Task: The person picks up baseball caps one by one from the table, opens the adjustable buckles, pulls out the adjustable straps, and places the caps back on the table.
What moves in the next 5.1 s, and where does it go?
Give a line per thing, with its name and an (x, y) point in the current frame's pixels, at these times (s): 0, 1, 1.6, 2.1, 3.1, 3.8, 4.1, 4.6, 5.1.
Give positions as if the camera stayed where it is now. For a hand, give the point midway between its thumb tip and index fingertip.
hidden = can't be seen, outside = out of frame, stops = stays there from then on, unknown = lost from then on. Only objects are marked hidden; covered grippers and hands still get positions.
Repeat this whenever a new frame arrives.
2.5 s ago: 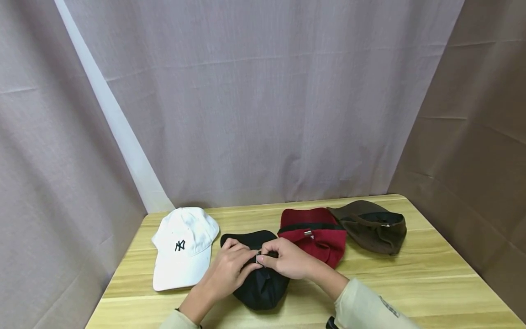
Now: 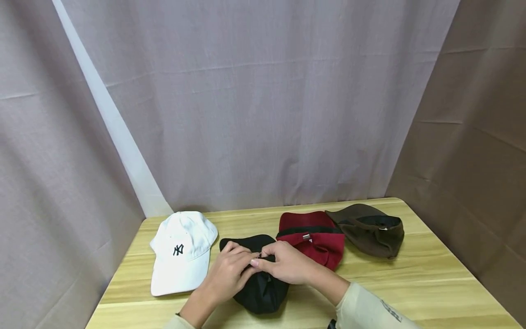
right hand: (269, 266) (272, 264) (275, 263) (269, 267) (276, 265) (273, 261) (274, 249) (274, 261) (274, 264)

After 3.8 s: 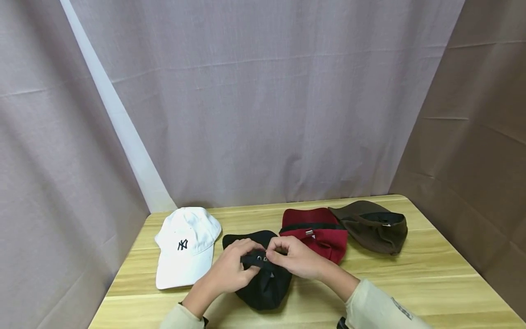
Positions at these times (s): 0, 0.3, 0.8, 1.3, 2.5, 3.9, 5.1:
right hand: (276, 256) (278, 244) (277, 257) (277, 259) (278, 255) (274, 253) (273, 255)

